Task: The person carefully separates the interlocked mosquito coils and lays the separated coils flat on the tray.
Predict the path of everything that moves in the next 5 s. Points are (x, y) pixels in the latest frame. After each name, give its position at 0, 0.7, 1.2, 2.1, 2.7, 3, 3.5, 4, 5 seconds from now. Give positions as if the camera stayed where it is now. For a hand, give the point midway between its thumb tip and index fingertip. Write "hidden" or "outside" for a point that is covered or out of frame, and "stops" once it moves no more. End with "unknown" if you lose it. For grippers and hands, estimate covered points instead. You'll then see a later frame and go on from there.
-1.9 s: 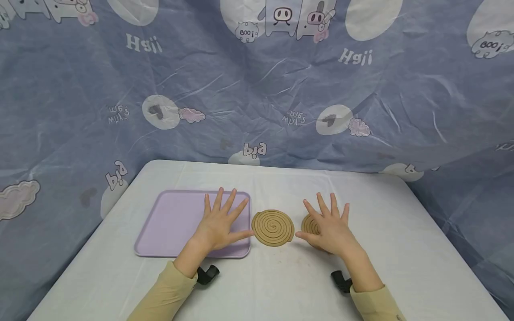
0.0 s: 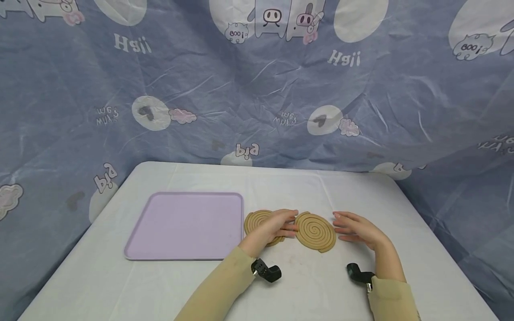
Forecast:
tan spiral mosquito coil: (315, 232) (318, 232) (318, 231) (287, 213) (268, 213) (268, 214) (270, 209) (269, 200) (271, 199)
tan spiral mosquito coil: (316, 232) (320, 232) (320, 231) (290, 213) (270, 213) (270, 214) (271, 209) (270, 200) (272, 200)
left hand: (303, 214) (306, 217) (306, 216) (276, 203) (260, 199) (262, 201) (270, 201) (272, 196) (274, 197)
right hand: (342, 215) (337, 225) (335, 222) (309, 201) (289, 204) (285, 207) (282, 202) (277, 199) (278, 199)

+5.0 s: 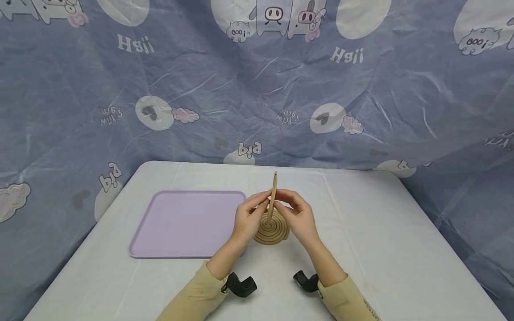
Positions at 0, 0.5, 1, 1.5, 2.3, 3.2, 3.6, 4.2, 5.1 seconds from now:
tan spiral mosquito coil: (272, 197) (272, 197) (271, 198) (272, 199) (273, 202) (275, 209) (274, 208) (276, 211) (278, 214)
tan spiral mosquito coil: (273, 197) (272, 197) (273, 198) (274, 199) (275, 202) (276, 209) (276, 209) (278, 211) (283, 214)
left hand: (276, 196) (276, 197) (276, 198) (276, 198) (276, 202) (278, 208) stops
right hand: (281, 198) (280, 199) (280, 200) (280, 201) (281, 204) (283, 208) (283, 209) (285, 210) (285, 212)

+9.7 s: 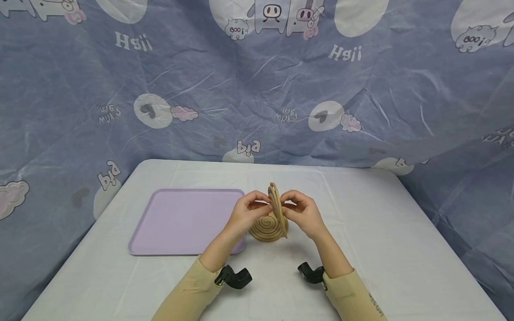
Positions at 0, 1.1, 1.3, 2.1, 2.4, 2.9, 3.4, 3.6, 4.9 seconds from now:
tan spiral mosquito coil: (275, 209) (275, 206) (274, 205) (272, 202) (271, 201) (270, 202) (272, 198) (272, 198) (269, 193)
tan spiral mosquito coil: (279, 209) (280, 206) (280, 205) (282, 201) (282, 201) (286, 202) (288, 198) (288, 198) (288, 193)
left hand: (277, 205) (277, 204) (277, 204) (275, 202) (270, 193) (271, 190) (271, 197) (270, 197) (265, 193)
right hand: (286, 207) (287, 205) (287, 205) (291, 201) (291, 195) (294, 186) (293, 189) (293, 189) (295, 198)

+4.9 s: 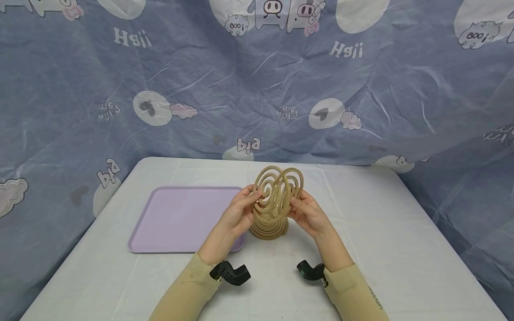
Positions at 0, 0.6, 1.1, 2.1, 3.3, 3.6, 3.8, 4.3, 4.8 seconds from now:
tan spiral mosquito coil: (269, 191) (269, 190) (265, 185) (261, 202) (261, 202) (264, 193) (263, 190) (265, 221) (266, 208)
tan spiral mosquito coil: (288, 192) (289, 191) (288, 188) (287, 205) (288, 200) (286, 192) (287, 189) (290, 220) (294, 208)
left hand: (265, 191) (264, 189) (258, 184) (257, 197) (259, 196) (261, 190) (261, 187) (265, 215) (263, 204)
right hand: (296, 196) (298, 197) (301, 193) (306, 196) (303, 194) (304, 187) (306, 185) (303, 205) (308, 196)

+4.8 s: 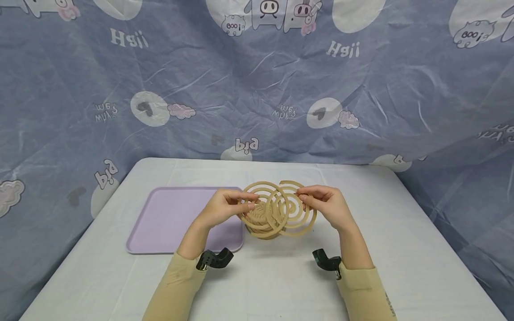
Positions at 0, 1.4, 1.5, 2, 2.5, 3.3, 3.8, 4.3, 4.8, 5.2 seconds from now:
tan spiral mosquito coil: (263, 208) (257, 194) (257, 198) (257, 219) (257, 200) (249, 188) (242, 185) (237, 185) (208, 189) (192, 190)
tan spiral mosquito coil: (292, 208) (293, 195) (293, 197) (293, 211) (298, 193) (294, 190) (282, 189) (274, 195) (253, 195) (236, 190)
left hand: (261, 203) (256, 191) (255, 194) (259, 210) (253, 194) (244, 185) (236, 180) (230, 181) (203, 185) (187, 186)
right hand: (306, 196) (311, 188) (311, 189) (304, 200) (314, 188) (311, 183) (302, 183) (297, 192) (279, 193) (260, 190)

